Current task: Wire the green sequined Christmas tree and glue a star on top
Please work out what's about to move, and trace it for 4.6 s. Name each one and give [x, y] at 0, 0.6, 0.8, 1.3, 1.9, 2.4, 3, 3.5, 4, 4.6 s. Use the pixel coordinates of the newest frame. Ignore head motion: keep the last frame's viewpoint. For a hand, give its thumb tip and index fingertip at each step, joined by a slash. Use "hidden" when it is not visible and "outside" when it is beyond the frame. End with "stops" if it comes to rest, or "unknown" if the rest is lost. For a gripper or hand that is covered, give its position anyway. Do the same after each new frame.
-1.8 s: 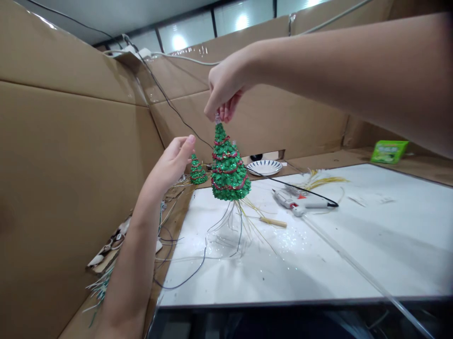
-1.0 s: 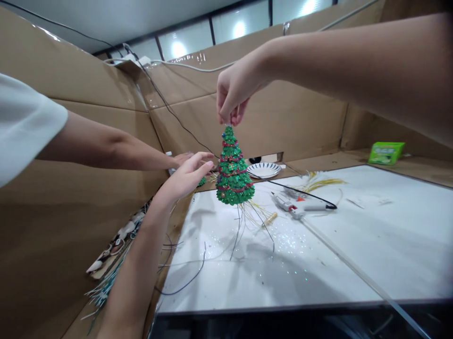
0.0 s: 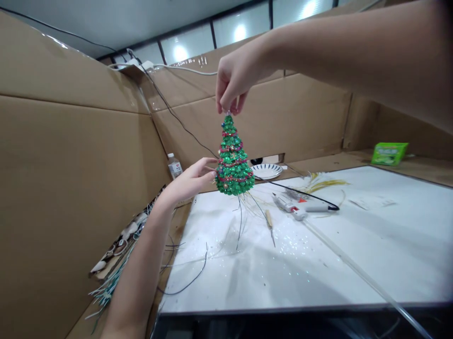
green sequined Christmas tree: [233, 163] [229, 162] [228, 163] [226, 164] [231, 164] [231, 165] [230, 165] [229, 164] [225, 162] [225, 157]
left hand: [219, 172]/[223, 164] [219, 183]/[217, 153] [221, 191]/[222, 153] [224, 192]/[225, 157] [227, 196]/[223, 157] [230, 200]/[226, 156] [230, 199]/[227, 156] [225, 197]/[229, 155] [229, 191]/[225, 155] [236, 185]/[216, 161]
right hand: [224, 113]/[223, 112] [224, 109]/[215, 108] [220, 107]/[217, 104] [217, 104]/[213, 104] [227, 106]/[214, 107] [225, 109]/[215, 109] [233, 107]/[216, 106] [223, 106]/[211, 105] [224, 109]/[211, 104] [213, 103]/[231, 104]

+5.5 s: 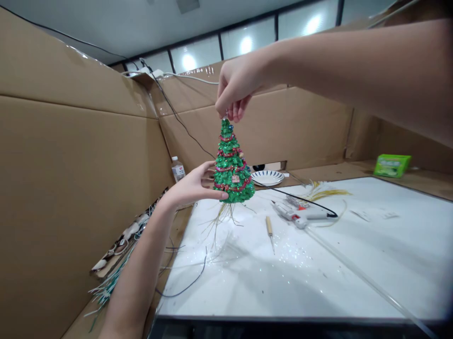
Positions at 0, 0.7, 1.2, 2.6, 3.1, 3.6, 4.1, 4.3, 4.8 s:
green sequined Christmas tree: [231, 169] [232, 168] [234, 168] [230, 170] [240, 163] [232, 153] [232, 152] [232, 151] [236, 152]
left hand: [228, 196]/[224, 165] [223, 202]/[219, 164] [229, 199]/[220, 163] [240, 197]/[227, 153] [233, 190]/[222, 144] [220, 173]/[222, 143] [218, 171]/[225, 141] stops
right hand: [223, 117]/[224, 118] [217, 112]/[217, 115] [221, 111]/[216, 115] [234, 113]/[223, 103] [275, 123]/[263, 122] [284, 132]/[271, 128] [293, 141]/[285, 132] [296, 145]/[287, 134] [300, 144]/[292, 137]

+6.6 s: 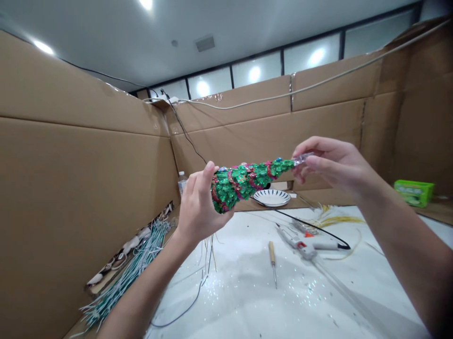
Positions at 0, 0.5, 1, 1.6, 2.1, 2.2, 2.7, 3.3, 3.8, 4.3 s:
green sequined Christmas tree: [243, 181] [239, 181] [239, 179] [238, 184] [235, 183] [234, 183] [236, 185] [235, 185] [239, 191] [237, 196]
left hand: [233, 201]/[209, 162] [229, 197]/[218, 170] [235, 198]/[202, 158] [238, 211]/[200, 148] [238, 211]/[203, 149] [238, 211]/[205, 150] [237, 211]/[205, 149] [234, 212]/[204, 149] [226, 213]/[201, 154] [223, 209]/[209, 161]
right hand: [303, 162]/[295, 159] [300, 162]/[291, 155] [303, 158]/[290, 156] [298, 157]/[285, 163] [292, 159]/[279, 166] [291, 160]/[278, 167] [291, 159]/[280, 166] [291, 162]/[282, 166] [291, 169]/[283, 159] [288, 172]/[280, 161]

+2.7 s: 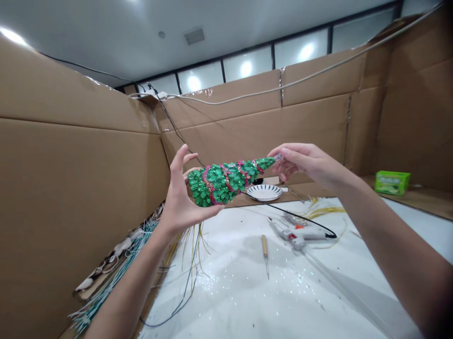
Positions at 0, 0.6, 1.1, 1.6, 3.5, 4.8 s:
green sequined Christmas tree: [225, 181] [225, 181] [229, 187] [227, 192] [226, 182] [226, 178]
left hand: [228, 207]/[191, 145] [224, 208]/[191, 146] [217, 210]/[190, 150] [213, 206]/[199, 158] [196, 169]/[204, 162] unknown
right hand: [279, 153]/[269, 160] [279, 156]/[271, 160] [279, 163]/[271, 154] [276, 166]/[268, 155] [273, 164]/[268, 156] [278, 161]/[276, 156]

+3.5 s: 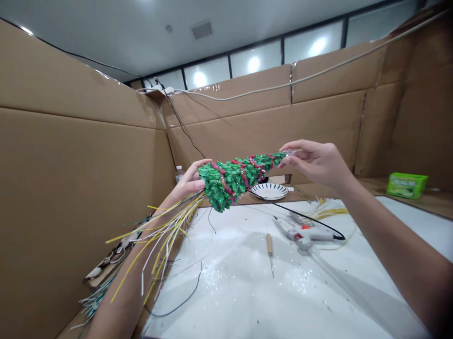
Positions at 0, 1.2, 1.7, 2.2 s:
right hand: [283, 161]/[279, 153] [290, 158]/[288, 153] [289, 154]/[289, 158] [293, 149]/[294, 158]

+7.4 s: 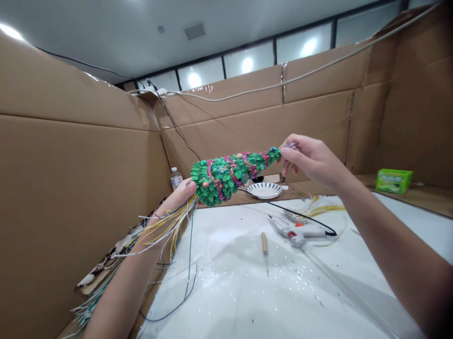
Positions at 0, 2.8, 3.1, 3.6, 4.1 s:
green sequined Christmas tree: [229, 174] [236, 177] [240, 171] [246, 173] [250, 175]
right hand: [278, 151]/[282, 158] [287, 136]/[282, 154] [287, 133]/[296, 155] [290, 132]/[303, 152] [291, 134]/[294, 145]

